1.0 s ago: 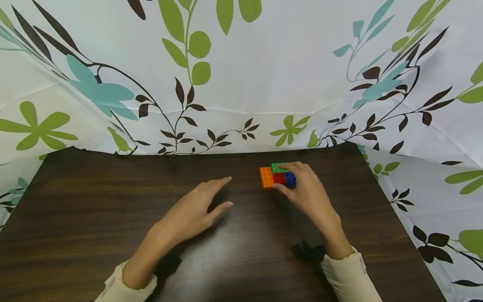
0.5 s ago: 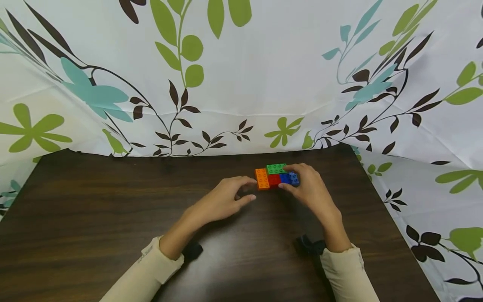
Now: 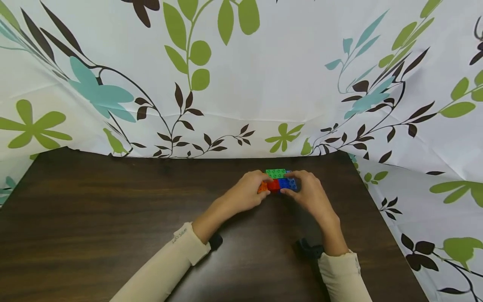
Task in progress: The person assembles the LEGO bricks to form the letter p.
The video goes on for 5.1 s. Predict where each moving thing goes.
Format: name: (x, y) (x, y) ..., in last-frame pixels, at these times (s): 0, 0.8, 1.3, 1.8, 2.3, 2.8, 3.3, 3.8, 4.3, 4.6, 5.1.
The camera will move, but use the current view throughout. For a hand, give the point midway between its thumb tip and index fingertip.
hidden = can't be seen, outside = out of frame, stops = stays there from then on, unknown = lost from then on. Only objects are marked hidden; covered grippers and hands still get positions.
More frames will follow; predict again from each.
red square LEGO brick: (273, 185) (274, 187) (274, 196) (267, 205) (246, 203) (236, 199) stops
dark blue square LEGO brick: (285, 184) (285, 187) (286, 197) (283, 201) (281, 201) (278, 199) (275, 198) (271, 193) (262, 193) (257, 193) (246, 192)
left hand: (270, 189) (272, 193) (273, 203) (264, 213) (245, 209) (236, 205) stops
right hand: (283, 185) (284, 190) (284, 201) (281, 205) (279, 204) (277, 203) (276, 199) (272, 195) (262, 194) (257, 193) (246, 193)

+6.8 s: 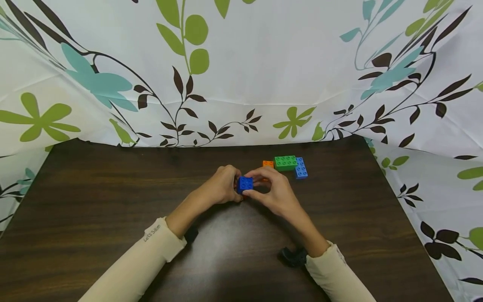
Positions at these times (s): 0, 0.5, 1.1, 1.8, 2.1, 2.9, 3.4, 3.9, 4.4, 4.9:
orange rectangular LEGO brick: (269, 165) (269, 165) (269, 165) (269, 165) (269, 165) (265, 176) (268, 178) (269, 177) (268, 176) (269, 173)
right hand: (243, 186) (240, 188) (242, 188) (267, 175) (266, 178) (264, 184) (268, 184) (269, 183) (269, 181) (269, 178)

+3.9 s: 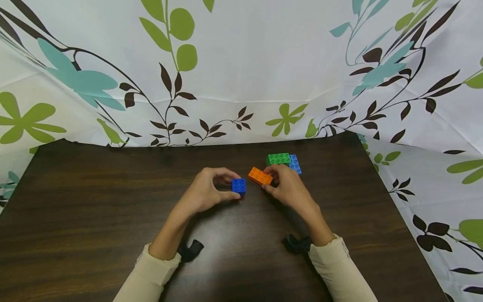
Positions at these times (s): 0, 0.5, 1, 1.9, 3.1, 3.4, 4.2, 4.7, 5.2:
orange rectangular LEGO brick: (260, 176) (260, 175) (260, 172) (257, 168) (247, 174) (246, 178) (245, 183) stops
right hand: (262, 181) (262, 179) (263, 177) (260, 170) (251, 176) (250, 179) (247, 184) stops

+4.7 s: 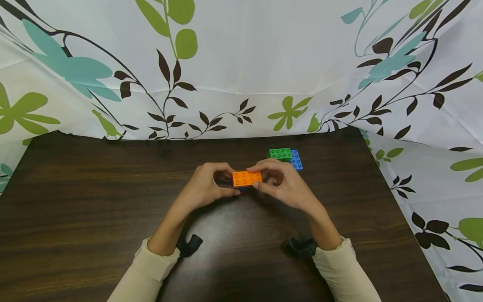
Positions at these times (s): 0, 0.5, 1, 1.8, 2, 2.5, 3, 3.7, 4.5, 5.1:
green square LEGO brick: (275, 154) (275, 154) (275, 154) (275, 154) (275, 154) (275, 154) (273, 159) (271, 165) stops
left hand: (236, 188) (236, 189) (236, 188) (235, 188) (236, 187) (237, 185) (243, 181) stops
right hand: (249, 179) (250, 179) (249, 180) (254, 180) (260, 175) (269, 164) stops

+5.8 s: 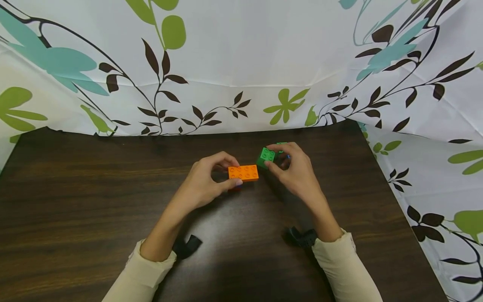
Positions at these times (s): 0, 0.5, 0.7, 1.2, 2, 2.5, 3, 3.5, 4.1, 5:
orange rectangular LEGO brick: (243, 173) (243, 173) (243, 173) (244, 173) (246, 175) (247, 175) (248, 175) (249, 175) (252, 174) (255, 177)
green square LEGO brick: (266, 157) (265, 155) (265, 154) (263, 153) (245, 160) (242, 165) (242, 169) stops
right hand: (266, 156) (264, 155) (265, 153) (264, 153) (247, 161) (243, 166) (242, 170) (242, 171) (240, 173) (236, 174)

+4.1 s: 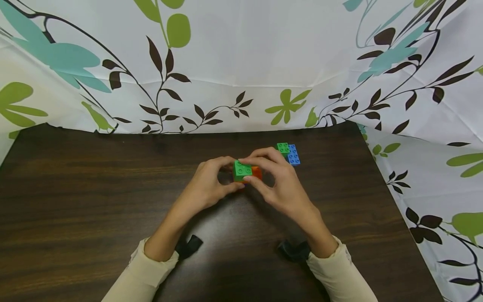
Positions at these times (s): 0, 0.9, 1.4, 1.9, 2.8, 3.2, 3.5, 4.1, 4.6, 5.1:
right hand: (241, 172) (237, 174) (240, 176) (273, 151) (292, 147) (288, 146) (283, 150) stops

